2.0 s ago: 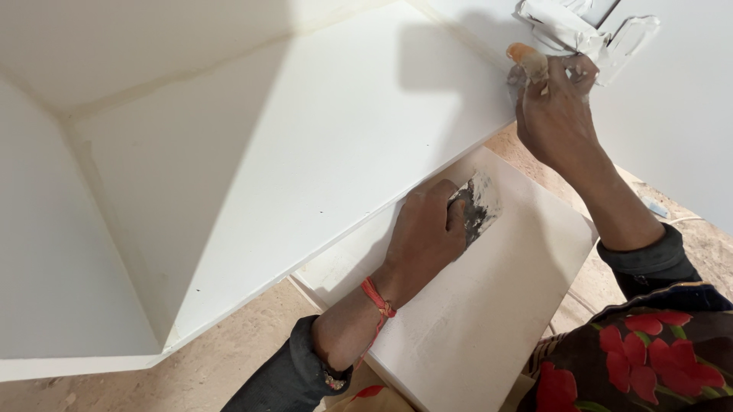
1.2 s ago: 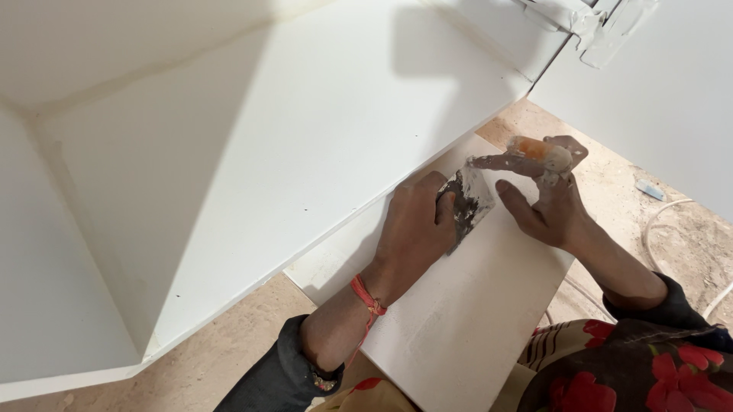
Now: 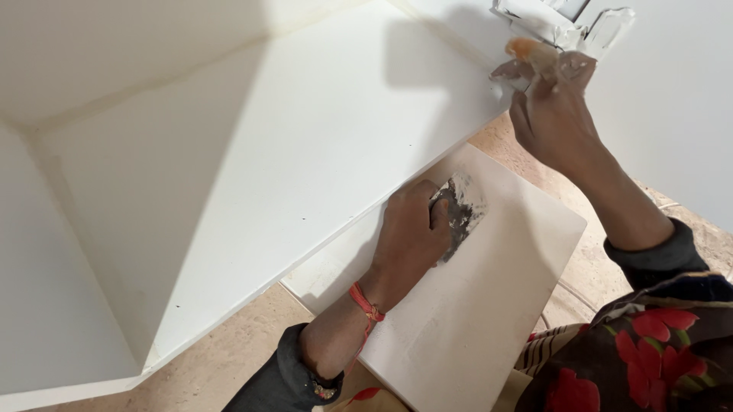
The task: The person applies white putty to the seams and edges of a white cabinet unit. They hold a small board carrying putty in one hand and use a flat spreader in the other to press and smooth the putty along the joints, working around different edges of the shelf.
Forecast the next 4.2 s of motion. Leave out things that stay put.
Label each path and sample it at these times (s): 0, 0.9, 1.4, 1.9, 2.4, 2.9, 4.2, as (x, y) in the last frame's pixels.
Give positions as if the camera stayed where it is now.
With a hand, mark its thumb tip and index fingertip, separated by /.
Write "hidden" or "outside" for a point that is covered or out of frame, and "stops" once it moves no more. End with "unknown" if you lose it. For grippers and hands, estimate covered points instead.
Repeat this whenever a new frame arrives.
putty-covered metal scraper blade: (457, 214) (459, 211) (460, 212) (492, 190) (491, 189) (486, 192) (481, 194)
left hand: (445, 199)/(439, 212) (444, 200)/(439, 208) (443, 201)/(438, 212) (481, 177)/(474, 187) (482, 174)/(477, 188) (475, 182)/(469, 192) (470, 183)/(467, 195)
right hand: (520, 95)/(517, 73) (515, 94)/(522, 64) (509, 94)/(515, 84) (509, 91)/(511, 81) (509, 89)/(515, 82) (516, 87)/(511, 72) (531, 100)/(537, 86)

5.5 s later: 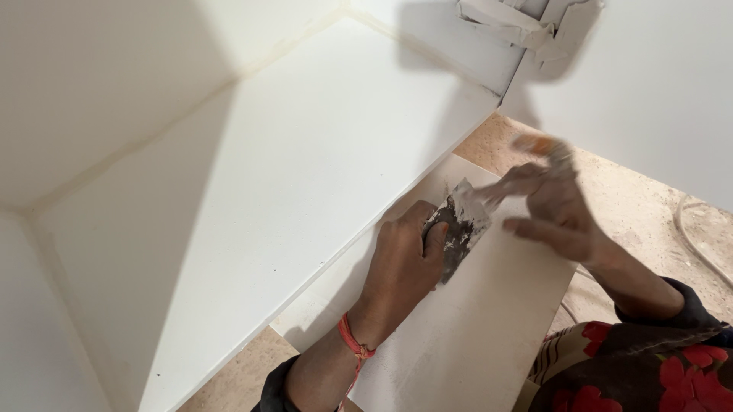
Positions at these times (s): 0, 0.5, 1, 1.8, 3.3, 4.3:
putty-covered metal scraper blade: (459, 227) (457, 230) (455, 232) (444, 212) (442, 220) (447, 220)
left hand: (446, 222)/(442, 226) (443, 224)/(440, 226) (438, 222)/(437, 226) (429, 211)/(434, 186) (426, 218)/(427, 223) (435, 219)/(430, 231)
right hand: (507, 218)/(514, 147) (511, 209)/(536, 196) (525, 211)/(547, 175) (509, 224)/(487, 208) (518, 116)/(508, 105) (489, 109)/(495, 83)

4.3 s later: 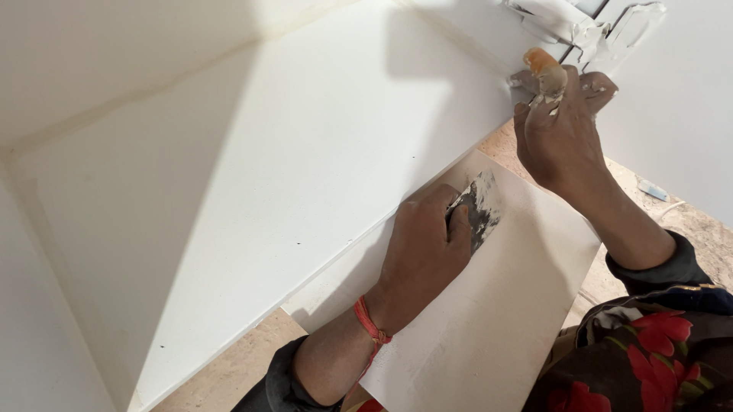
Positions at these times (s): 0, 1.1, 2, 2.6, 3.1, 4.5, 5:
putty-covered metal scraper blade: (476, 211) (477, 214) (479, 212) (487, 215) (488, 212) (494, 212) (493, 204)
left hand: (464, 208)/(456, 221) (464, 210)/(457, 221) (464, 209)/(457, 217) (466, 208)/(465, 209) (468, 211)/(467, 207) (474, 213)/(471, 213) (468, 205)/(468, 197)
right hand: (521, 106)/(532, 81) (531, 113)/(549, 106) (556, 121)/(532, 100) (527, 204)/(572, 152) (528, 219)/(539, 185) (540, 205)/(547, 135) (549, 205)/(557, 151)

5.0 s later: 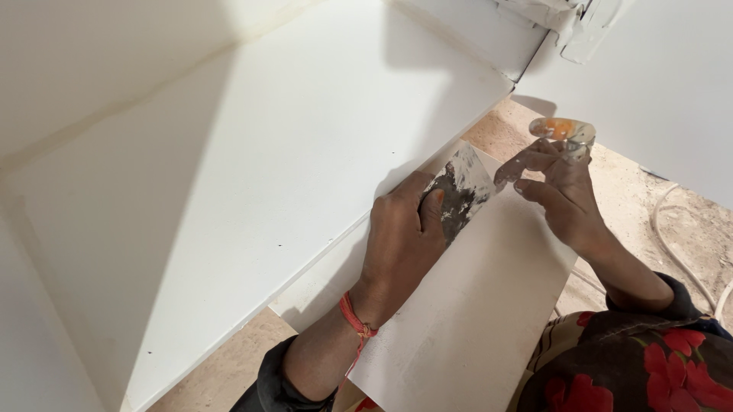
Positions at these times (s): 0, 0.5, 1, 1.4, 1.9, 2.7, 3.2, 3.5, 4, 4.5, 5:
putty-covered metal scraper blade: (460, 190) (453, 197) (452, 198) (451, 197) (449, 196) (449, 202) (450, 193) stops
left hand: (436, 192)/(437, 185) (435, 199)/(436, 196) (432, 201)/(430, 202) (434, 201)/(434, 168) (433, 199)/(433, 171) (434, 204)/(431, 173) (435, 200)/(433, 185) (435, 199)/(433, 180) (436, 199)/(435, 170) (435, 200)/(431, 189) (435, 200)/(432, 180)
right hand: (522, 187)/(526, 134) (510, 193)/(511, 157) (506, 198)/(484, 189) (537, 110)/(536, 83) (525, 109)/(517, 84) (534, 107)/(515, 82) (551, 104)/(566, 87) (529, 109)/(538, 113) (507, 102)/(523, 64) (526, 115)/(539, 105) (507, 94)/(499, 58)

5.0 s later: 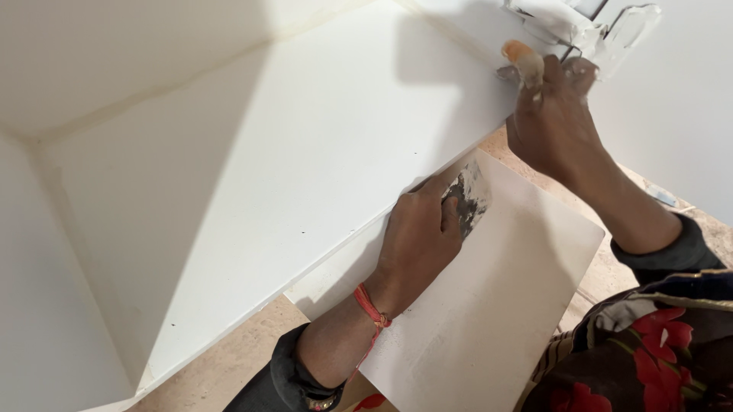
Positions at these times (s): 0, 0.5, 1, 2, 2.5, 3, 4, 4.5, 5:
left hand: (451, 201)/(448, 182) (449, 204)/(449, 185) (452, 203)/(448, 194) (451, 205)/(448, 195) (456, 203)/(451, 205) stops
right hand: (525, 105)/(519, 71) (561, 127)/(549, 91) (544, 134)/(538, 132) (547, 122)/(533, 74) (560, 157)/(538, 115) (519, 204)/(525, 164) (507, 221)/(519, 173) (517, 219)/(521, 188) (515, 221)/(527, 183)

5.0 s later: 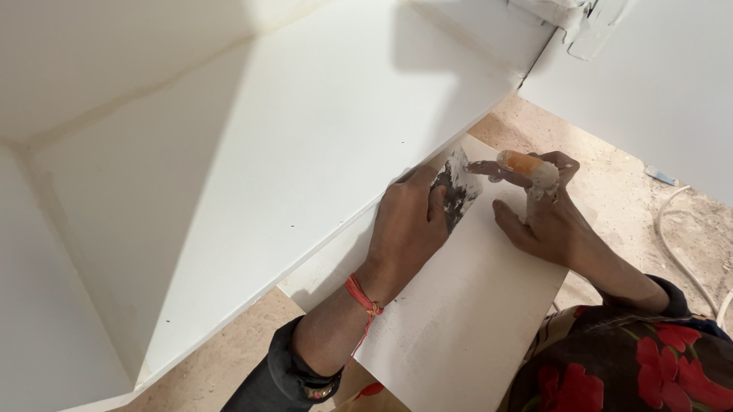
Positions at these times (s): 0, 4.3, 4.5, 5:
putty-covered metal scraper blade: (457, 189) (447, 158) (448, 158) (453, 172)

